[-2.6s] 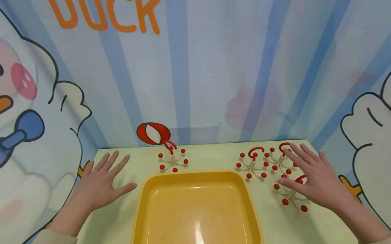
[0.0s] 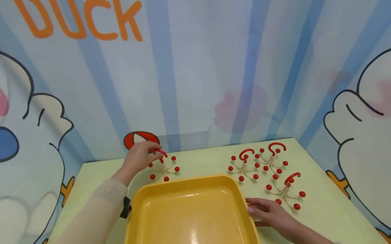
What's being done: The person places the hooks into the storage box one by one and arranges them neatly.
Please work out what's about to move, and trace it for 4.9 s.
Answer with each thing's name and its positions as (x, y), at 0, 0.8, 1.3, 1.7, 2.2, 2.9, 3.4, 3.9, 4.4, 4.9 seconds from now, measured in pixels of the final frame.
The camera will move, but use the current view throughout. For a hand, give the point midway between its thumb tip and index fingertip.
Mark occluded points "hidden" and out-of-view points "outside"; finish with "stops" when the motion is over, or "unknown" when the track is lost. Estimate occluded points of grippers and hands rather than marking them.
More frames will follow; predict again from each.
red and cream six-claw hook: (164, 167) (164, 166) (161, 162) (158, 169) (155, 182) (158, 199) (159, 206) stops
left hand: (164, 150) (164, 150) (161, 146) (157, 152) (154, 164) (156, 179) (158, 188) stops

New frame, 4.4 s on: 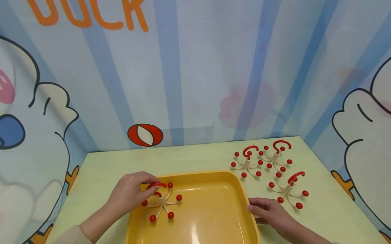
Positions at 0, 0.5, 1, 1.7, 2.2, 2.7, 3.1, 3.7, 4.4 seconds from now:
left hand: (162, 181) (161, 182) (155, 181) (138, 184) (137, 195) (139, 203) (140, 207) stops
right hand: (242, 197) (241, 196) (241, 195) (246, 180) (249, 155) (248, 144) (246, 143) (244, 146) (244, 148)

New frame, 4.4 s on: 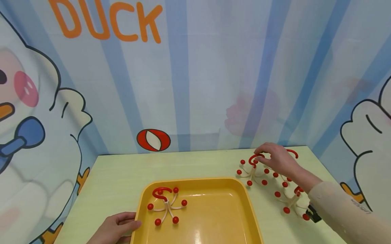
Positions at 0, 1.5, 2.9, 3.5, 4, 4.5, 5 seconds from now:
red and cream six-claw hook: (253, 171) (241, 165) (213, 198) (211, 202) stops
right hand: (250, 155) (242, 148) (213, 177) (210, 183) (210, 182) (218, 179) (230, 171)

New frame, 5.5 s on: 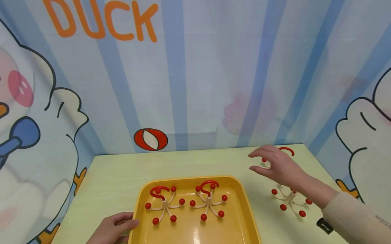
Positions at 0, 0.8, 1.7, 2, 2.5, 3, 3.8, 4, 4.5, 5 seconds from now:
red and cream six-claw hook: (279, 164) (279, 164) (279, 164) (279, 164) (277, 165) (276, 165) (262, 157) (255, 158) (243, 159) (224, 165)
right hand: (246, 161) (266, 149) (274, 148) (274, 149) (276, 150) (275, 148) (264, 140) (258, 140) (247, 139) (230, 141)

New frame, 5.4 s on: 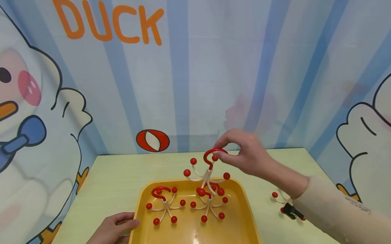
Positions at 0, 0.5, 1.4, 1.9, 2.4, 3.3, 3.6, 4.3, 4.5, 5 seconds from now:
red and cream six-claw hook: (208, 175) (189, 196) (177, 224) (174, 229) (172, 232) stops
right hand: (213, 151) (193, 169) (177, 198) (173, 206) (168, 212) (166, 216) (171, 212) (194, 190) (201, 186) (224, 179)

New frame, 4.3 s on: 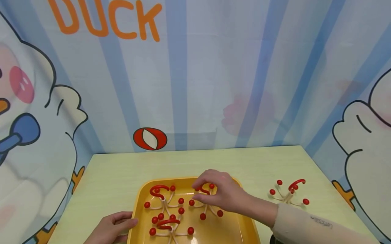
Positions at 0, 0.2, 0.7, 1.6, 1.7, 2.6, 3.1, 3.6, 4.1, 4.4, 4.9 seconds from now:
red and cream six-claw hook: (288, 197) (288, 197) (288, 197) (288, 197) (288, 197) (288, 197) (288, 197) (290, 194) (290, 194) (288, 192) (284, 182)
right hand: (193, 188) (200, 184) (222, 177) (268, 166) (272, 165) (285, 167) (287, 173) (288, 178) (288, 178) (288, 176) (285, 165)

